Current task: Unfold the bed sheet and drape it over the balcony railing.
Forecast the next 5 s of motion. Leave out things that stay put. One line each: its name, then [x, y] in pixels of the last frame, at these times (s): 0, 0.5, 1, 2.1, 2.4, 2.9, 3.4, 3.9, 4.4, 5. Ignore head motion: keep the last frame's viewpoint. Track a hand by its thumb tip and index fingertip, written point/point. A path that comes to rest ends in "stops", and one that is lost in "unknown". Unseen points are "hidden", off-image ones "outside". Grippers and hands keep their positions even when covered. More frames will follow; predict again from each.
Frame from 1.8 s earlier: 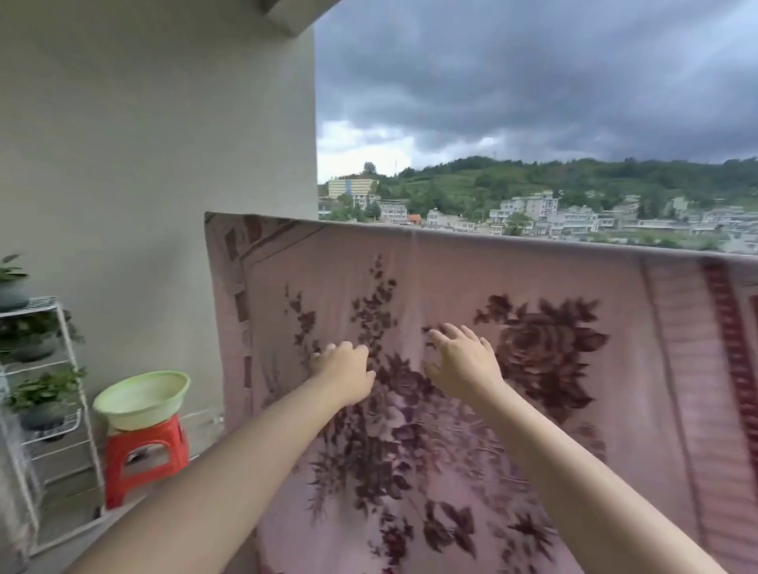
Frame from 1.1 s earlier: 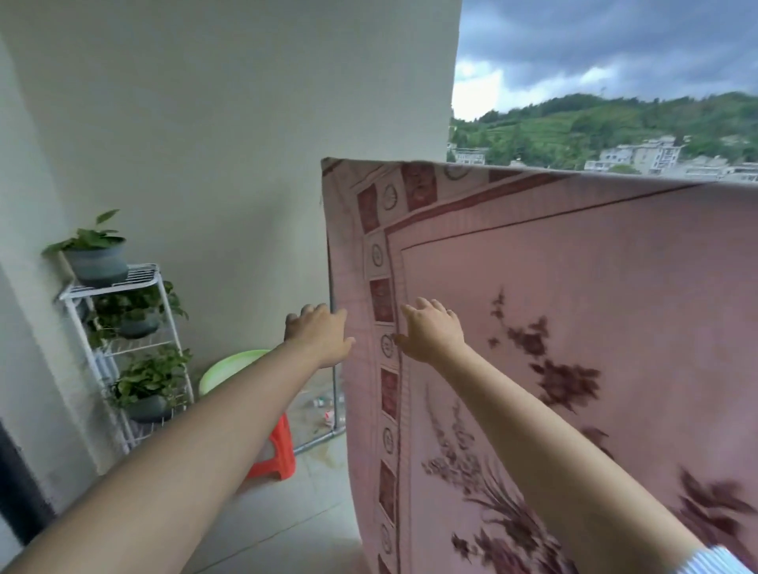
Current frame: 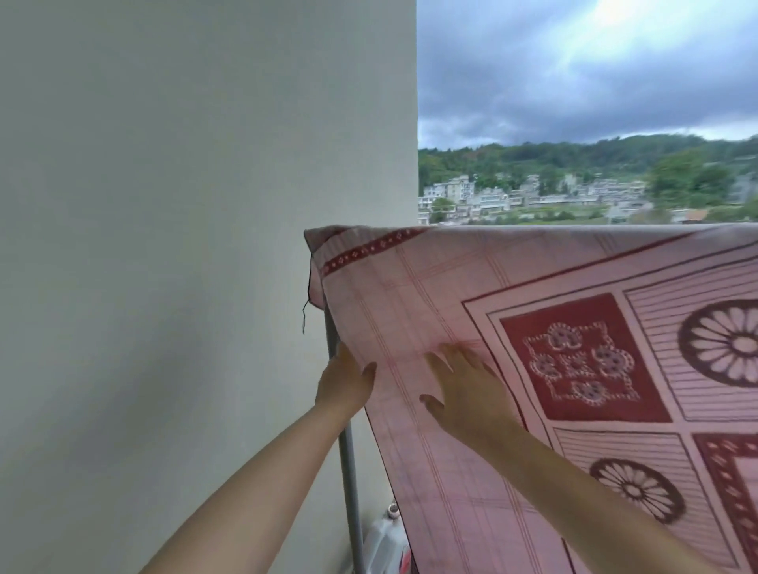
pink floral bed sheet: [568, 391] [493, 376] [502, 334] [512, 306] [535, 343] [525, 377] [532, 287] [527, 361] [524, 386] [470, 318]
left hand: [373, 359]/[354, 341] [323, 236]/[311, 258] [387, 206]/[385, 215] [370, 167]/[377, 164] [388, 212]/[386, 217] [377, 275]/[373, 272] [362, 131]/[367, 137] [383, 200]/[382, 208] [357, 258]/[362, 265] [327, 194]/[325, 198]
right hand: [418, 387]/[426, 340] [411, 310]/[412, 309] [440, 234]/[458, 243] [408, 193]/[430, 196] [429, 237]/[441, 232] [457, 242]/[455, 243] [473, 120]/[477, 111] [443, 235]/[456, 227] [442, 226]/[457, 230] [412, 186]/[416, 184]

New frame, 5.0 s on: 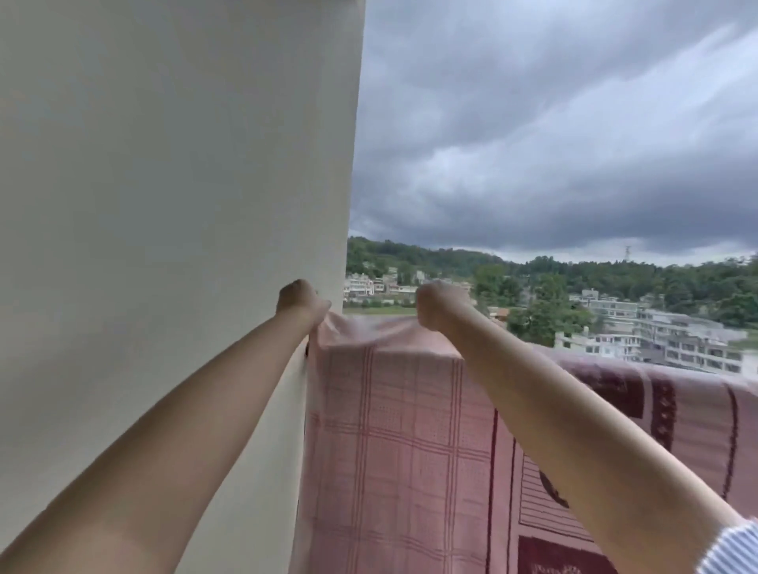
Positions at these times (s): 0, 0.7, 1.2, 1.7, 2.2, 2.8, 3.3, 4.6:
pink floral bed sheet: [497, 456] outside [559, 562] outside outside outside outside outside
left hand: [323, 298]/[312, 300] [302, 413]/[304, 426] [303, 333]/[304, 338] [427, 404]/[436, 389] outside unknown
right hand: [431, 304]/[427, 300] [487, 372]/[481, 362] [493, 305]/[494, 317] [525, 370]/[515, 364] outside unknown

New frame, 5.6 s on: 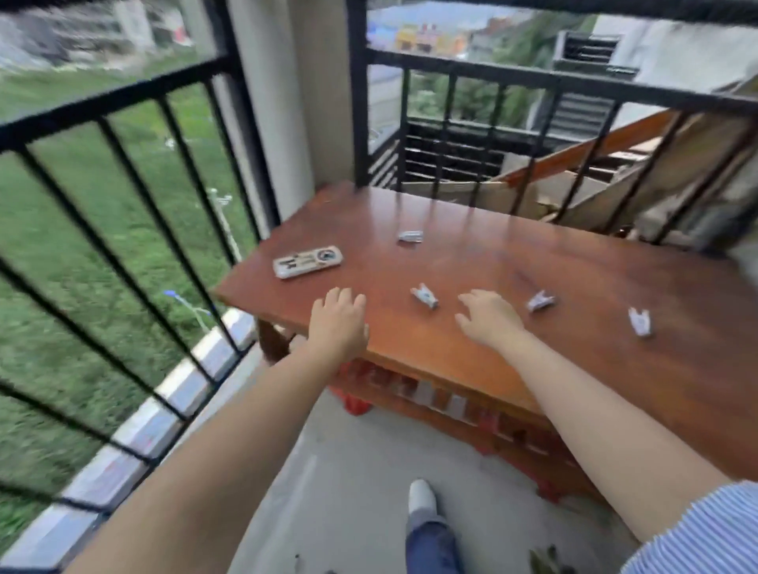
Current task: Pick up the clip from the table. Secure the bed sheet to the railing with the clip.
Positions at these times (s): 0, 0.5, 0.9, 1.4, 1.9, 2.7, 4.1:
white plastic clip: [424, 296] [424, 296] [441, 271] [448, 265] [358, 278] outside outside
white plastic clip: [410, 237] [410, 237] [410, 237] [421, 251] [321, 294] hidden hidden
left hand: [364, 320]/[356, 302] [396, 271]/[390, 262] [407, 248]/[403, 235] [413, 246]/[414, 246] [331, 285]/[334, 302] unknown
right hand: [457, 311]/[461, 297] [418, 295]/[427, 284] [435, 267]/[439, 265] [448, 263]/[449, 257] [366, 277]/[359, 269] unknown

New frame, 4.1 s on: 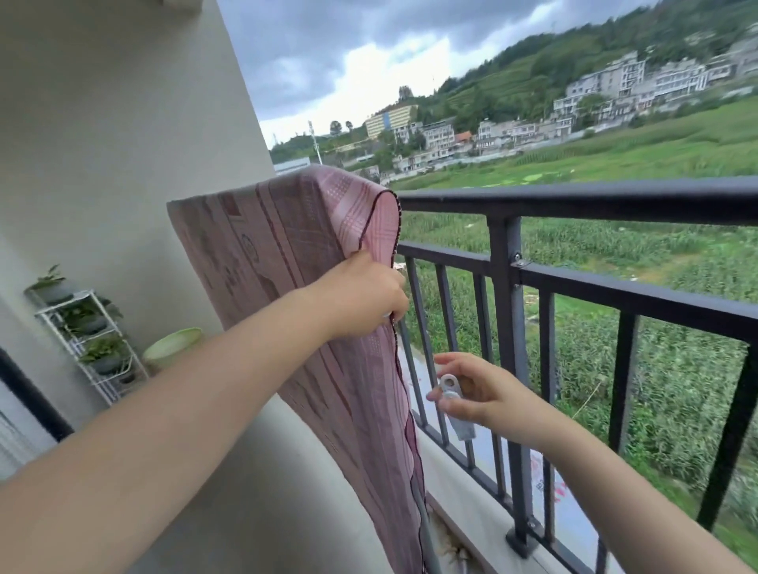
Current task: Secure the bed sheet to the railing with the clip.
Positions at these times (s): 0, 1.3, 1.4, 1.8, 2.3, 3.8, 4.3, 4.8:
pink floral bed sheet: [326, 355] [306, 306] [305, 317] [307, 332] [307, 332] [349, 322] [351, 331] [348, 350]
white plastic clip: [456, 406] [408, 347] stops
white plastic clip: hidden [370, 319] [354, 350] [370, 448] [433, 505] [445, 518] [489, 521] [479, 521]
left hand: [391, 306]/[400, 310] [373, 331]/[392, 291] [364, 365]/[364, 325] [379, 440]/[386, 426] [418, 501]/[422, 503] [410, 490]/[399, 504] [423, 465]/[433, 468] [414, 480]/[409, 501]
right hand: [429, 398]/[427, 376] [418, 366]/[424, 344] [430, 367]/[431, 350] [434, 426]/[422, 416] [453, 472]/[436, 485] [430, 520]/[430, 523] [483, 505]/[476, 494] [473, 539]/[475, 518]

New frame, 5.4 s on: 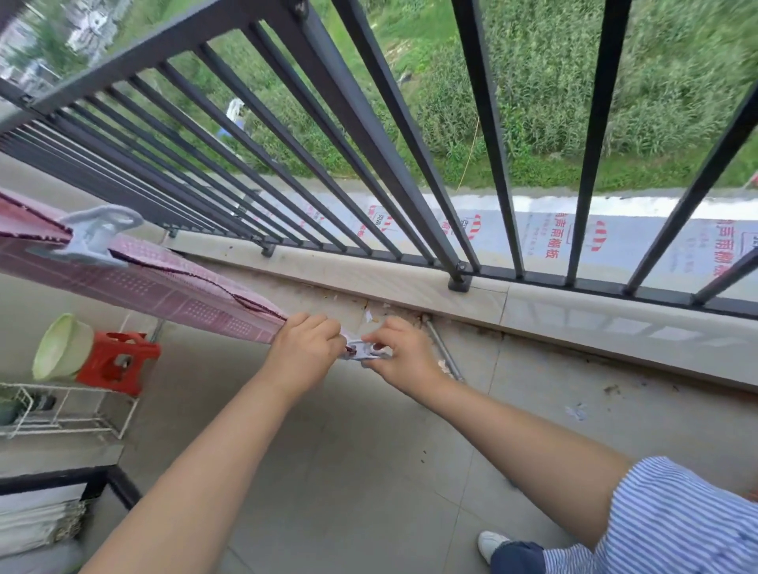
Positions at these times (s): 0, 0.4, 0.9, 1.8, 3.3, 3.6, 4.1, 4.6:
pink floral bed sheet: [130, 278] [186, 257] [189, 194] stops
white plastic clip: [365, 350] hidden hidden hidden [300, 432] hidden hidden hidden
white plastic clip: hidden hidden hidden hidden outside [62, 504] outside outside
white plastic clip: hidden hidden hidden hidden [348, 565] [131, 452] outside outside
left hand: [330, 342]/[328, 353] [359, 360]/[358, 348] outside unknown
right hand: [364, 370]/[364, 350] [419, 365]/[424, 327] outside unknown

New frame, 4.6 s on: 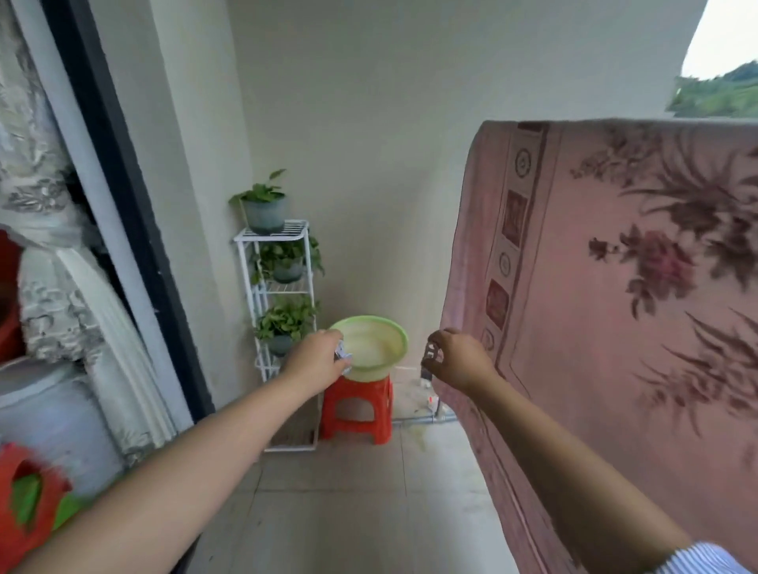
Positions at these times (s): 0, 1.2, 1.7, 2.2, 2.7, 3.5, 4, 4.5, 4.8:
pink floral bed sheet: [616, 320] [535, 205] [546, 210] [541, 218] [532, 221] [535, 225] [536, 221] [531, 226] [518, 226]
white plastic clip: [342, 353] [434, 199] [456, 204] [454, 199] [449, 191] [453, 197] [452, 199] [451, 201] [429, 219]
white plastic clip: [429, 361] hidden [478, 219] [470, 219] [472, 219] [472, 182] [460, 181] [471, 189] [472, 185]
left hand: [353, 351]/[339, 345] [446, 198]/[448, 198] [477, 204]/[487, 206] [478, 202]/[480, 205] [470, 204]/[465, 200] [467, 203]/[466, 204] [464, 201]/[467, 205] [463, 201]/[467, 204] [437, 224]/[437, 218]
right hand: [426, 355]/[428, 340] [468, 209]/[464, 209] [472, 221]/[468, 214] [466, 218]/[463, 211] [468, 221]/[465, 208] [462, 187]/[464, 179] [453, 178]/[456, 177] [464, 183]/[467, 182] [449, 223]/[450, 224]

